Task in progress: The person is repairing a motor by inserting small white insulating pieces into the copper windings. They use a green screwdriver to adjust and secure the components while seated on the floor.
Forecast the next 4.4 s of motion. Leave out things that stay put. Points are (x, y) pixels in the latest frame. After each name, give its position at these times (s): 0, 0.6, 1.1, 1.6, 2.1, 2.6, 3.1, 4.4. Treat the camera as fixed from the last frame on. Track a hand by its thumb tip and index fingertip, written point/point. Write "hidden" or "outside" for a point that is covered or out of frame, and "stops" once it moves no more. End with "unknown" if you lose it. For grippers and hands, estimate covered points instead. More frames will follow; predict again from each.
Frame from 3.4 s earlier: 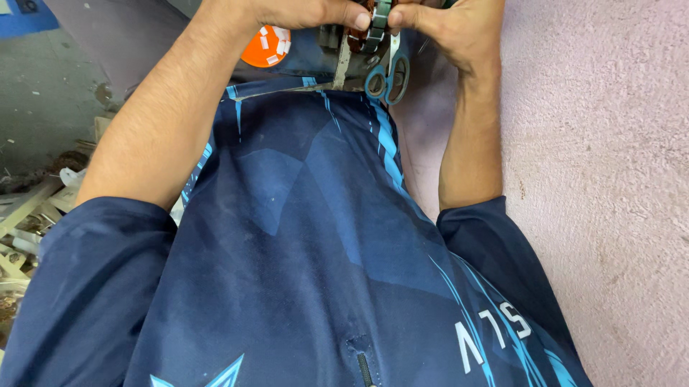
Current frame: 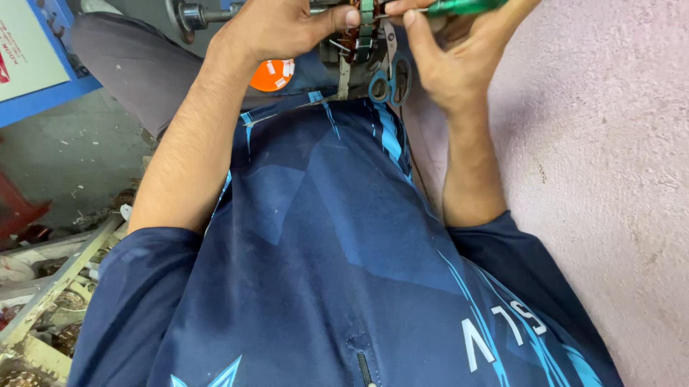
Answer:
green screwdriver: (452, 6) (550, 41) (457, 45) (443, 52) (416, 78) (387, 106) (370, 113) (411, 77)
small white insulating piece: hidden hidden hidden hidden (302, 85) (331, 84) hidden (373, 29)
right hand: (407, 2)/outside (520, 13)/(607, 21) (429, 31)/(493, 15) (416, 37)/(472, 19) (349, 89)/(338, 83) (337, 83)/(341, 73) (344, 86)/(344, 82) (375, 37)/(386, 25)

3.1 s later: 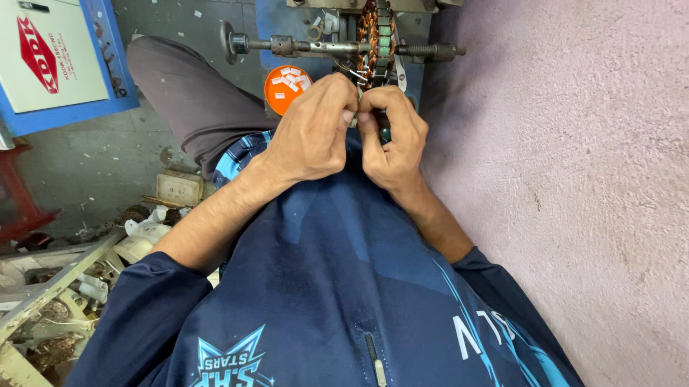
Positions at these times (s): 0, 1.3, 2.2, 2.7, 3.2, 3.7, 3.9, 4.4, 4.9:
green screwdriver: (384, 131) (418, 109) (414, 98) (417, 85) (431, 45) (429, 47) (428, 47) (431, 64) (428, 75)
copper-wound motor stator: (377, 41) (376, 55) (371, 61) (371, 67) (370, 64) (369, 60) stops
left hand: (346, 110)/(347, 105) (367, 72)/(374, 42) (365, 70)/(372, 46) (354, 68)/(340, 59) unknown
right hand: (364, 109)/(366, 104) (390, 76)/(400, 67) (385, 68)/(394, 66) (385, 62)/(392, 60) (388, 63)/(395, 51) (386, 69)/(393, 56) stops

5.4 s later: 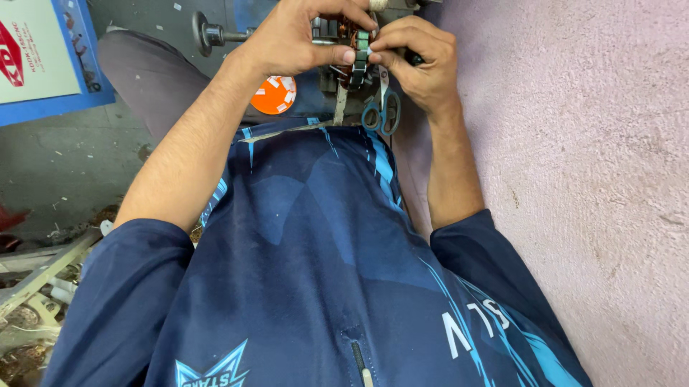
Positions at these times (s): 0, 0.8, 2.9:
green screwdriver: (413, 57) hidden (451, 82)
right hand: (370, 54)/(376, 45) (369, 52)/(370, 44) (419, 76)/(492, 67)

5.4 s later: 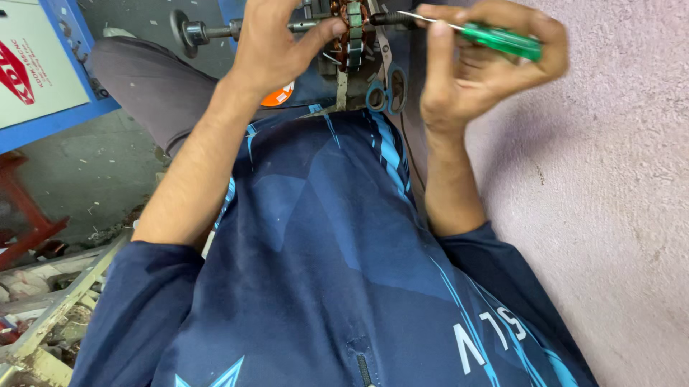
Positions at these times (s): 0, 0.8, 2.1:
green screwdriver: (482, 34) (417, 75) (385, 99)
left hand: (339, 26)/outside (260, 72)/(253, 69) (348, 94)/(346, 84)
right hand: (445, 20)/(533, 20) (386, 63)/(394, 30) (360, 85)/(368, 77)

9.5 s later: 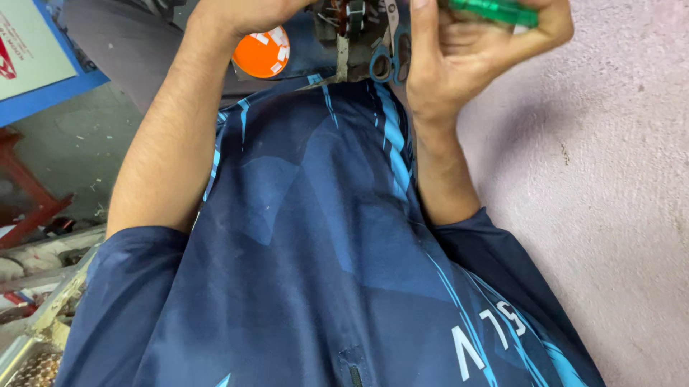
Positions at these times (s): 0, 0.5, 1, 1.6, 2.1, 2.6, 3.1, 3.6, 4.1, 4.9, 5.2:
green screwdriver: (479, 6) (486, 10) (496, 15) hidden hidden (333, 79) (356, 95) (385, 86) (394, 81) (398, 38) (393, 26)
small white insulating piece: hidden hidden hidden hidden hidden (277, 68) (313, 86) (330, 74) (350, 59) outside outside

